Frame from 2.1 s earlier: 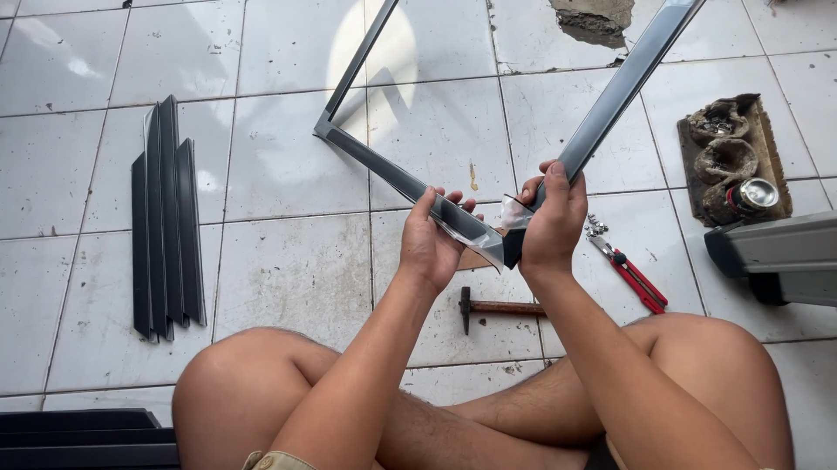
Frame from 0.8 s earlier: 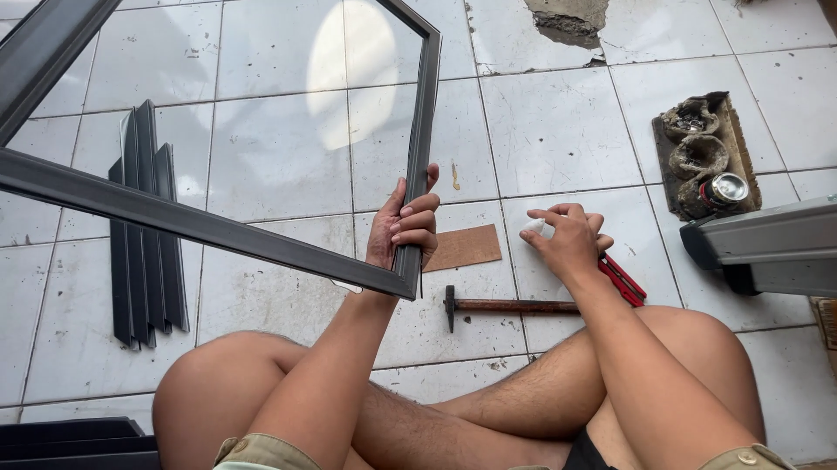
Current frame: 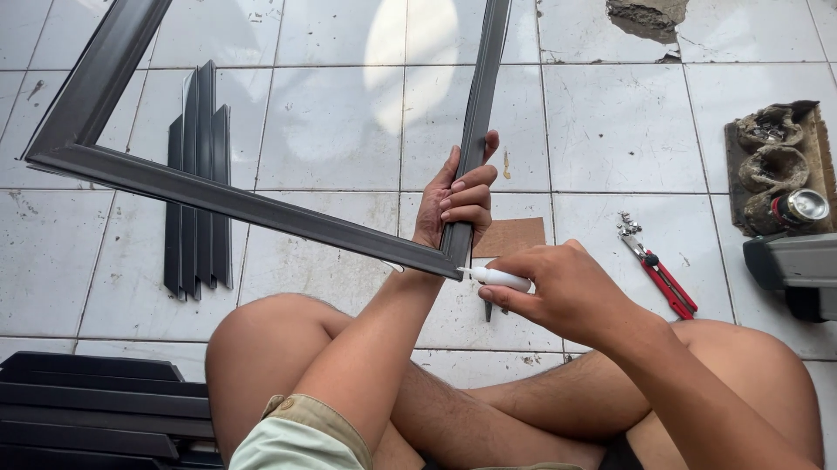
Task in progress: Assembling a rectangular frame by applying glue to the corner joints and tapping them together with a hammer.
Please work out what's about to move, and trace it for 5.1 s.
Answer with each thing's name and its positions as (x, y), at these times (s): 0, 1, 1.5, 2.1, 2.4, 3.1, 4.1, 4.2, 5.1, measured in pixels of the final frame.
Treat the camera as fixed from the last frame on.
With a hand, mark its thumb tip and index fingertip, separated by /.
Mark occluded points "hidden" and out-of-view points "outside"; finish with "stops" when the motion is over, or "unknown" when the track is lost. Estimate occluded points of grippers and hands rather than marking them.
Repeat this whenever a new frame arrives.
dark gray rectangular frame: (288, 98) (290, 103) (259, 71) (543, 49) (542, 88) (477, 79) (475, 81) (475, 79) (478, 70)
small white glue bottle: (501, 278) (498, 281) (592, 195) hidden hidden (592, 209) stops
left hand: (456, 144)/(492, 130) (451, 140)/(486, 126) (439, 142)/(468, 131) (442, 141)/(449, 149) (442, 150)/(443, 157) (407, 151)/(416, 152) stops
right hand: (490, 292)/(487, 277) (489, 294)/(483, 280) (583, 200)/(581, 186) (610, 185)/(567, 136) (590, 163)/(585, 154) (569, 164)/(558, 161) (561, 166)/(550, 162) stops

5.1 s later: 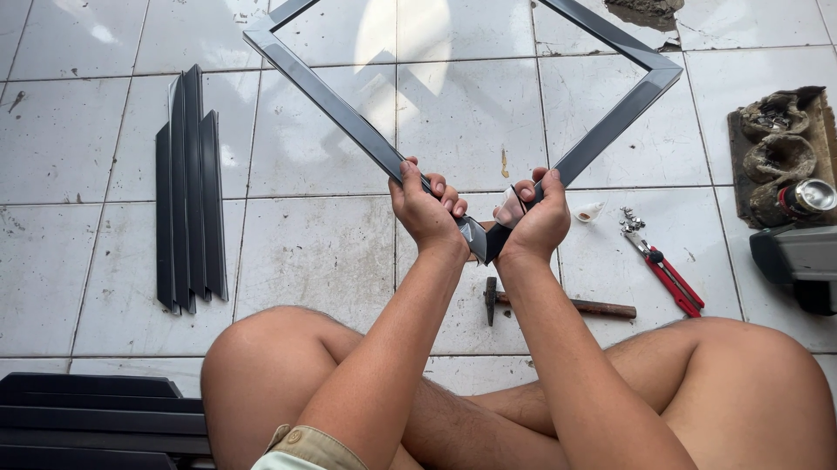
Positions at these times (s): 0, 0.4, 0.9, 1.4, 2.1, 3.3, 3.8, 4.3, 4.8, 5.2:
dark gray rectangular frame: (467, 76) (466, 76) (463, 75) (465, 76) (469, 74) (464, 73) (467, 73) (469, 100) (499, 119) (518, 115)
left hand: (399, 166)/(408, 162) (401, 167)/(409, 162) (401, 167)/(410, 162) (403, 167)/(412, 163) (404, 167)/(412, 162) (402, 167)/(411, 163) (403, 167)/(412, 163) (414, 185)/(421, 184) (456, 189)/(461, 191) (526, 265)/(493, 210)
right hand: (557, 172)/(545, 171) (555, 173)/(544, 171) (555, 173)/(543, 172) (556, 173)/(543, 172) (559, 174)/(545, 173) (558, 174)/(542, 171) (559, 174)/(543, 173) (567, 172)/(549, 178) (598, 180)/(584, 184) (613, 173)/(596, 180)

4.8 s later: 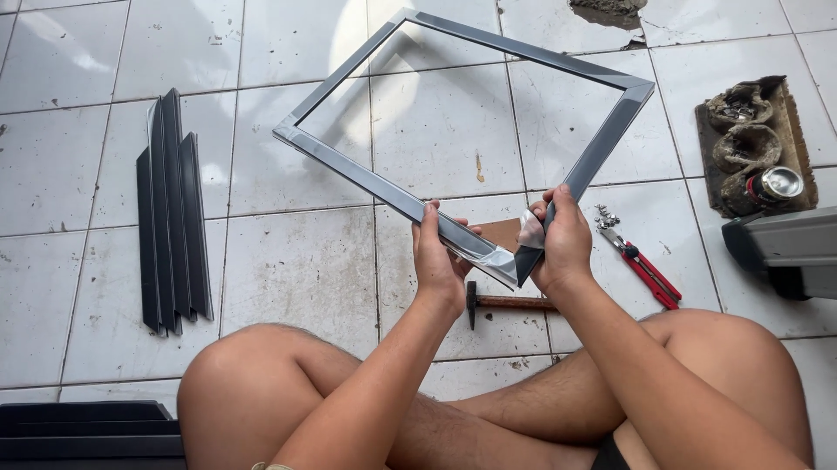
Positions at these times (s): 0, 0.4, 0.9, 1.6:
dark gray rectangular frame: (466, 134) (486, 128) (467, 129) (406, 121)
left hand: (428, 205)/(435, 206) (501, 276)/(469, 222) (476, 214)/(469, 226) (431, 199)/(442, 208)
right hand: (566, 189)/(553, 194) (582, 181)/(567, 188) (561, 180)/(546, 186) (568, 238)/(604, 199)

